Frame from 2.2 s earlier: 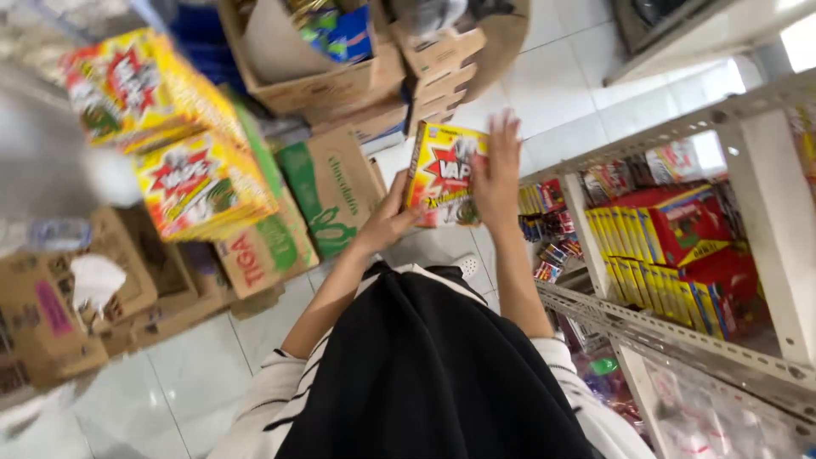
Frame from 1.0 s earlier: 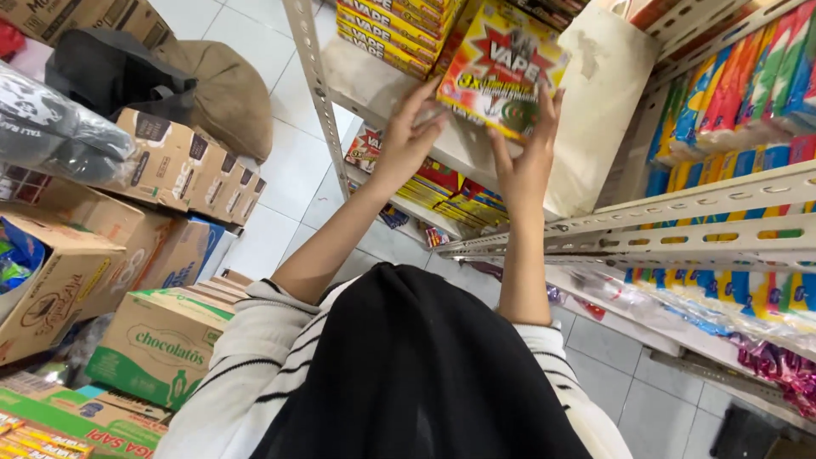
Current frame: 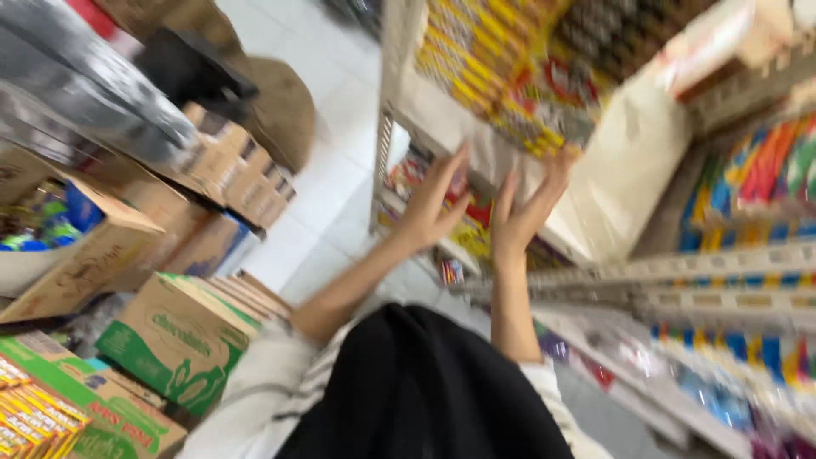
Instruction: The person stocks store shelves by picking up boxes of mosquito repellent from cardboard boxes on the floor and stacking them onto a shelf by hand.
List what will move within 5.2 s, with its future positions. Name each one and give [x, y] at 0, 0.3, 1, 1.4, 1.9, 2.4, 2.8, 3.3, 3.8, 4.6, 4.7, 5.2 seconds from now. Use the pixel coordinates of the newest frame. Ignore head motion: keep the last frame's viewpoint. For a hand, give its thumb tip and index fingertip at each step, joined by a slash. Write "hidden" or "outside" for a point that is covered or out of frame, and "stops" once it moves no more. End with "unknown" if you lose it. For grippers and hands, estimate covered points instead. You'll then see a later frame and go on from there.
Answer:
yellow VAPE mosquito coil box: outside outside outside outside outside [191, 416] [330, 372] [558, 307] [610, 176] [604, 179] [604, 179] hidden
left hand: [464, 194]/[459, 144] [313, 290]/[301, 261] outside outside outside [199, 441]/[201, 399] [300, 386]/[310, 341] [490, 303]/[500, 259] [531, 214]/[534, 173] [490, 250]/[502, 211] [453, 271]/[460, 236] [249, 388]/[238, 363]
right hand: [511, 172]/[548, 152] [342, 243]/[340, 222] outside/[71, 455] outside outside [215, 402]/[205, 370] [396, 395]/[412, 356] [535, 350]/[600, 329] [591, 223]/[645, 207] [591, 241]/[634, 226] [562, 260]/[595, 245] [296, 311]/[289, 293]

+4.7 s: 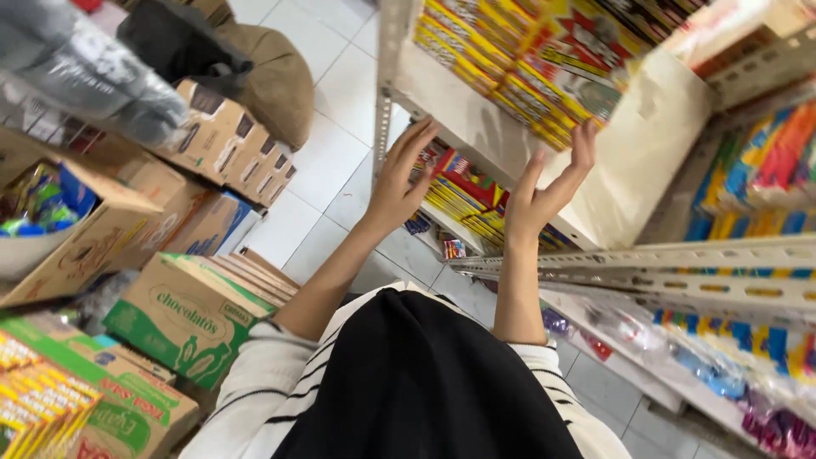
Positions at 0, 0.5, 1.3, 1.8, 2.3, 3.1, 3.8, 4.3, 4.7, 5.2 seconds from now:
yellow VAPE mosquito coil box: outside outside outside outside outside [297, 313] [554, 211] [560, 171] [571, 169] [576, 156]
left hand: [427, 168]/[433, 123] [217, 289]/[204, 263] outside outside outside [251, 361]/[250, 307] [491, 219]/[498, 166] [476, 198]/[497, 173] [483, 191]/[506, 157] [480, 196]/[507, 169]
right hand: [541, 149]/[576, 127] [264, 209]/[255, 188] outside [20, 441]/[26, 430] outside [365, 337]/[391, 303] [539, 258]/[587, 255] [556, 225]/[589, 204] [556, 219]/[576, 196] [582, 189]/[600, 175]

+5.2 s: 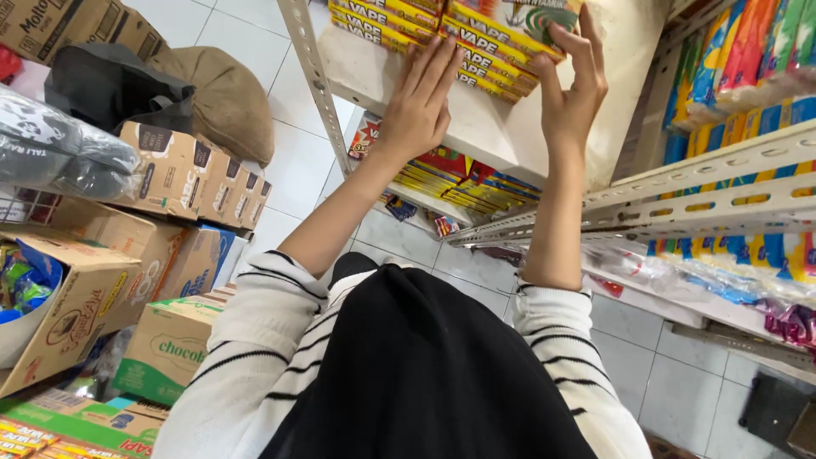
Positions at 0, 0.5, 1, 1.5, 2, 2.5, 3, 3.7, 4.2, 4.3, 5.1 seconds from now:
yellow VAPE mosquito coil box: [525, 15] [530, 38] stops
left hand: [442, 96]/[459, 49] [440, 104]/[459, 59] [314, 278]/[311, 249] outside/[122, 458] outside outside outside outside outside outside outside
right hand: [540, 50]/[555, 26] [533, 62]/[566, 31] [359, 247]/[359, 230] [146, 423]/[130, 420] outside outside outside outside outside outside outside

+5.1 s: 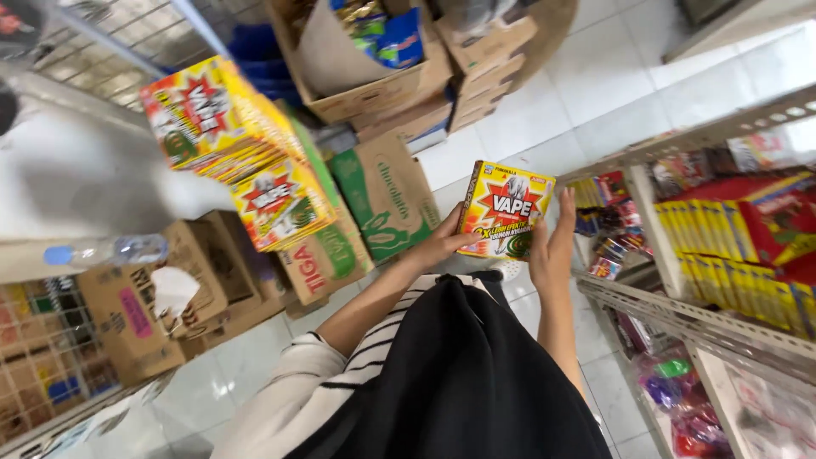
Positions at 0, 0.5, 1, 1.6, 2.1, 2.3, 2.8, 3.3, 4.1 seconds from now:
yellow VAPE mosquito coil box: [507, 210] [600, 208] outside outside outside outside stops
yellow VAPE mosquito coil box: [274, 204] [274, 204] [274, 204] [274, 204] [274, 204] [274, 204] [274, 204] [274, 204] [201, 162]
left hand: [478, 235]/[475, 202] [566, 208]/[580, 183] outside outside outside outside [464, 234]/[463, 209] [319, 209]/[300, 195] [256, 181]/[253, 176]
right hand: [543, 219]/[567, 191] [618, 247]/[676, 213] outside outside outside outside [584, 210]/[603, 191] [377, 174]/[365, 147] [289, 142]/[292, 141]

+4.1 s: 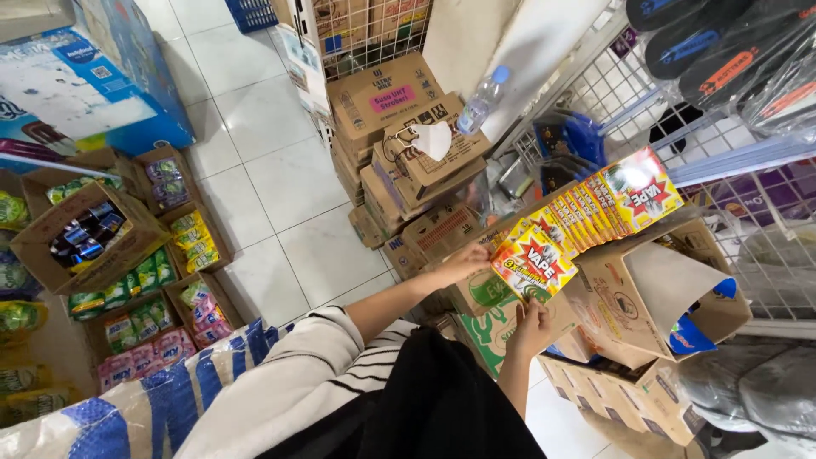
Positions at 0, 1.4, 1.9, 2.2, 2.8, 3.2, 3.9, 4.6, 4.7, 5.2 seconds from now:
yellow VAPE mosquito coil box: [535, 263] [487, 230] [530, 317] outside outside outside outside stops
yellow VAPE mosquito coil box: hidden [494, 206] [494, 206] [494, 206] [494, 206] [494, 206] [494, 206] [494, 206] [494, 206] [500, 241]
left hand: [492, 266]/[490, 256] [460, 208]/[469, 195] [497, 281]/[510, 273] [541, 419]/[560, 413] outside outside outside [521, 394]/[538, 379] [495, 360]/[509, 342] [449, 261]/[448, 243]
right hand: [537, 297]/[533, 295] [476, 234]/[513, 218] [515, 348]/[514, 331] outside outside outside outside outside [566, 422]/[583, 416] [508, 271]/[518, 268]

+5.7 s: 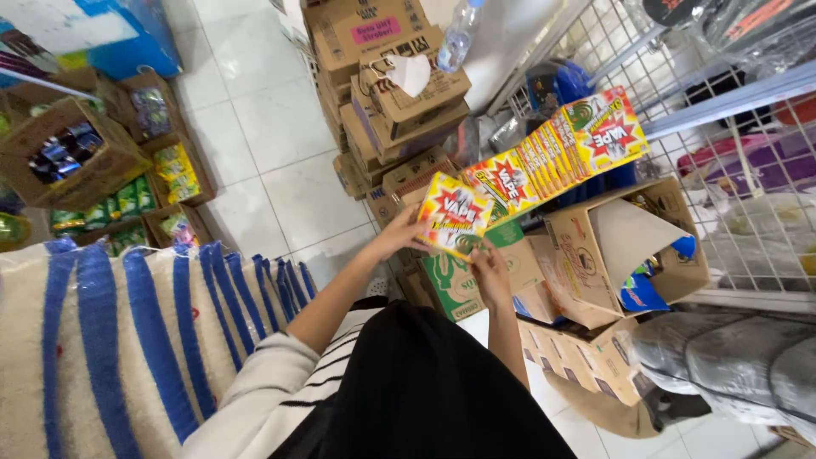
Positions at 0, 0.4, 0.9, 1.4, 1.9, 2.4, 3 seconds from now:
yellow VAPE mosquito coil box: [455, 217] [469, 217] [508, 274] [605, 455] outside outside outside
left hand: [426, 216]/[426, 208] [442, 238]/[440, 212] [464, 278]/[474, 250] [521, 388]/[541, 371] outside outside outside
right hand: [476, 252]/[481, 238] [462, 233]/[478, 207] [512, 282]/[548, 266] [518, 393]/[566, 394] outside outside outside

